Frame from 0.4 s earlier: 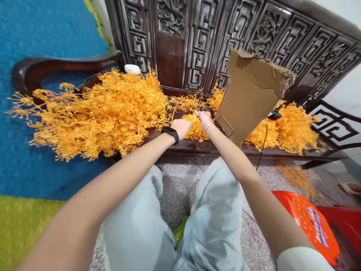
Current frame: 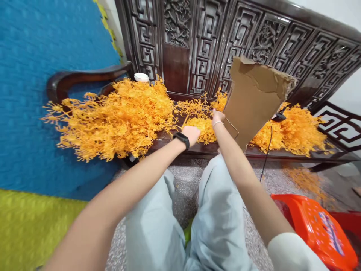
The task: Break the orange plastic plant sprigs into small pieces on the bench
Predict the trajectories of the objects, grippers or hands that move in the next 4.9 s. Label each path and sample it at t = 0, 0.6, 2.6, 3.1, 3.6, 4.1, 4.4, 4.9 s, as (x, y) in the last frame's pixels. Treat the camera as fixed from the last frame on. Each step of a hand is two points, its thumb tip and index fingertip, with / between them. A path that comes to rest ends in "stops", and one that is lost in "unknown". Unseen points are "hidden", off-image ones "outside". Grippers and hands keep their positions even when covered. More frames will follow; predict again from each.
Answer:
orange plastic plant sprig: (189, 128) (185, 135) (195, 125) (195, 123) (199, 135) (201, 133) (197, 131) (197, 125)
right hand: (212, 110)/(209, 114) (206, 123)/(206, 122) (200, 118)/(201, 117) (201, 115)/(200, 114) (210, 115)/(211, 113) (208, 119)/(209, 120) (218, 109)/(212, 117) (206, 116)/(207, 118)

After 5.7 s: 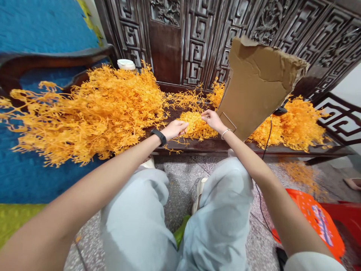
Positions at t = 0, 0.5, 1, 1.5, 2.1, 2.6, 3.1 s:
orange plastic plant sprig: (185, 128) (180, 126) (181, 125) (184, 125) (185, 124) (189, 130) (196, 130)
left hand: (188, 124)/(186, 131) (183, 121)/(180, 130) (184, 123)/(180, 131) (187, 123)/(182, 131) (188, 123)/(184, 131) (194, 122)/(192, 130) (197, 120)/(198, 126)
right hand: (201, 118)/(202, 117) (198, 114)/(202, 114) (197, 115)/(196, 112) (194, 114)/(197, 112) (199, 117)/(197, 109) (201, 115)/(202, 112) (202, 111)/(202, 109)

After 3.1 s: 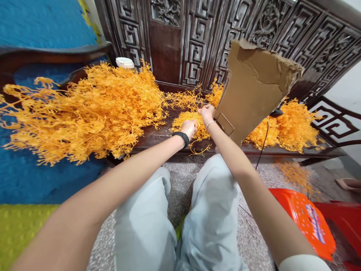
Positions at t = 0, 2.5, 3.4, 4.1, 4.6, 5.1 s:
orange plastic plant sprig: (195, 129) (190, 136) (184, 122) (184, 121) (190, 124) (187, 136)
left hand: (196, 120)/(197, 126) (193, 124)/(193, 131) (186, 118)/(187, 122) (185, 115)/(182, 122) (191, 119)/(188, 124) (195, 128)/(192, 134)
right hand: (200, 111)/(201, 109) (209, 112)/(210, 113) (194, 114)/(191, 113) (191, 109)/(192, 115) (196, 106)/(198, 113) (218, 113)/(219, 115)

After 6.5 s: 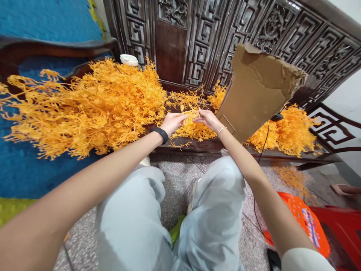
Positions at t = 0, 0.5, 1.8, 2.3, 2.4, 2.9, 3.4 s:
orange plastic plant sprig: (186, 120) (183, 120) (198, 123) (201, 133) (202, 136) (164, 130) (175, 124)
left hand: (188, 115)/(184, 124) (183, 116)/(181, 123) (197, 117)/(196, 118) unknown
right hand: (197, 109)/(195, 114) (187, 115)/(188, 118) (201, 102)/(200, 104) unknown

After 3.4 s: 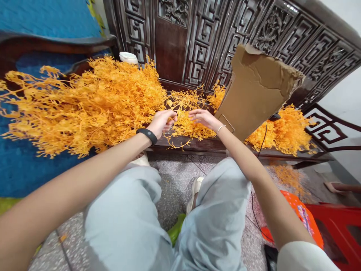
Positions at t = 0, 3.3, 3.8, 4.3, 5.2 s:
orange plastic plant sprig: (176, 123) (212, 128) (189, 109) (198, 110) (203, 107)
left hand: (177, 115)/(176, 119) (211, 118)/(212, 126) (194, 107)/(184, 110) (206, 107)/(200, 104) (205, 118)/(196, 117)
right hand: (194, 117)/(190, 114) (213, 106)/(211, 106) (205, 108)/(206, 108) (204, 110)/(206, 110) (218, 116)/(214, 111)

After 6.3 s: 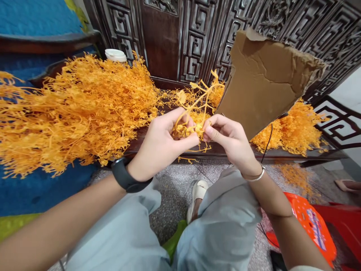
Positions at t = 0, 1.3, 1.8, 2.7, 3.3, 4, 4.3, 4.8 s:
orange plastic plant sprig: (195, 120) (183, 139) (186, 138) (186, 125) (187, 127) (187, 129) (175, 131) (177, 129)
left hand: (196, 135)/(190, 133) (191, 141)/(189, 144) (192, 137)/(185, 144) (186, 126)/(179, 135) (193, 131)/(188, 135) (195, 126)/(188, 133) (181, 125)/(174, 131) (183, 134)/(185, 128)
right hand: (204, 127)/(205, 135) (192, 142)/(197, 144) (193, 137)/(200, 141) (199, 127)/(201, 133) (194, 132)/(195, 127) (205, 118)/(208, 121) (215, 116)/(215, 115) (207, 121)/(206, 117)

